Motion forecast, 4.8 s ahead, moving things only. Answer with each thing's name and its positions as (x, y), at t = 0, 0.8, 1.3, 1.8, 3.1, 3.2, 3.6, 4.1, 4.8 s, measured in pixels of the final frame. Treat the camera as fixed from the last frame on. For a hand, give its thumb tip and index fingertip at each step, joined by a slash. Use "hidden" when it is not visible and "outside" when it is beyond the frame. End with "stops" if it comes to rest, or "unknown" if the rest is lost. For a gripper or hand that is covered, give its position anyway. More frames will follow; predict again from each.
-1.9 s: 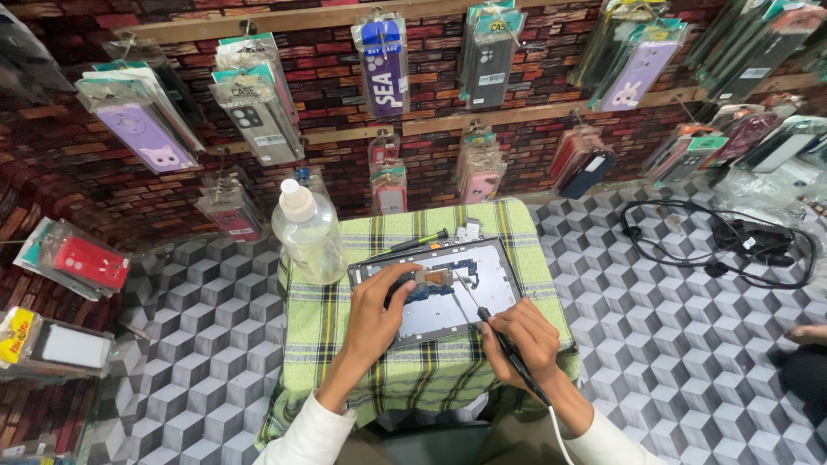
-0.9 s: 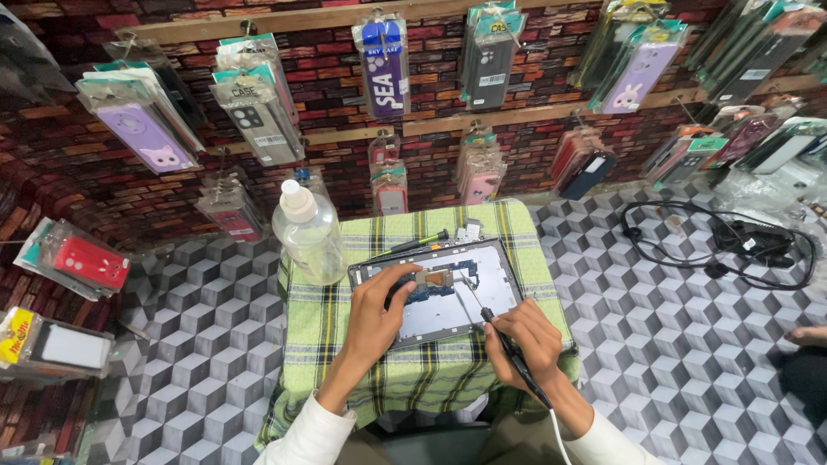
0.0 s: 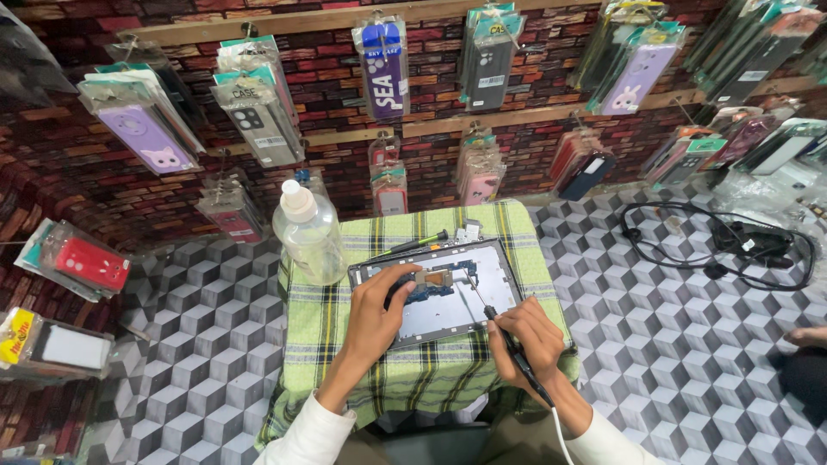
black soldering iron: (509, 341) (510, 340) (509, 339) (508, 340) (507, 340) (508, 340) (529, 335) (544, 330) (544, 325)
left hand: (410, 285)/(417, 266) (411, 285)/(417, 266) (410, 285)/(417, 265) (405, 277)/(414, 260) (412, 281)/(415, 261) (412, 280)/(416, 261) (411, 280)/(416, 262) (433, 299)/(415, 266) (414, 301)/(416, 264)
right hand: (495, 318)/(500, 324) (496, 319)/(500, 322) (497, 317)/(500, 318) (495, 318)/(498, 318) (494, 319)/(498, 318) (496, 318)/(499, 319) (510, 318)/(516, 318) (527, 317)/(531, 320) (529, 314)/(532, 317)

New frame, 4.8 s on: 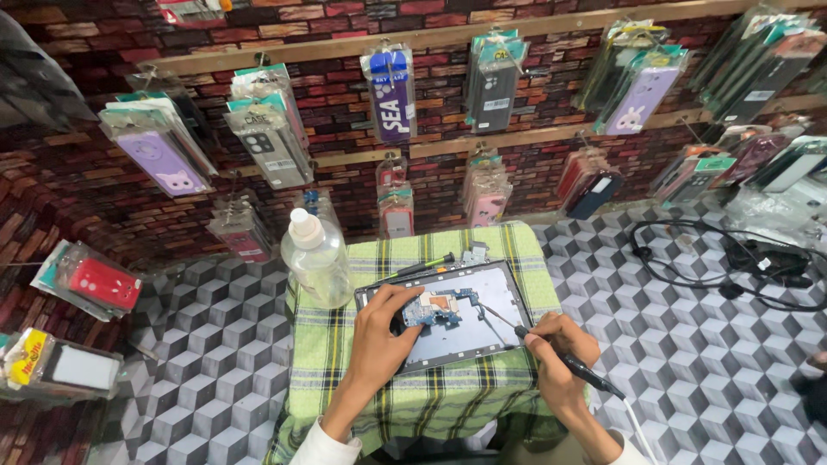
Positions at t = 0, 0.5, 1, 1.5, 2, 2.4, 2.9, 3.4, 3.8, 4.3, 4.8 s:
black soldering iron: (549, 349) (549, 347) (545, 337) (539, 344) (535, 344) (533, 345) (535, 348) (535, 346) (535, 341) (530, 327) (523, 329)
blue circuit board: (439, 306) (439, 307) (439, 307) (439, 307) (443, 314) (448, 314) (442, 302) (433, 293) (429, 286) (451, 300) (460, 299)
left hand: (418, 325)/(419, 288) (418, 327)/(419, 292) (422, 316)/(422, 303) (424, 316)/(423, 304) (425, 328)/(425, 305) (432, 332)/(427, 304) (434, 337)/(427, 297) (412, 307)/(408, 271) (421, 310)/(416, 292) (450, 331)/(437, 287) (454, 328)/(446, 315)
right hand: (534, 338)/(537, 341) (531, 335)/(535, 336) (533, 320)/(526, 316) (524, 326)/(525, 323) (521, 327)/(522, 326) (517, 327)/(518, 326) (516, 328)/(519, 327) (516, 326)/(517, 326) (516, 324)/(517, 318) (511, 318)/(509, 303) (505, 320)/(488, 301)

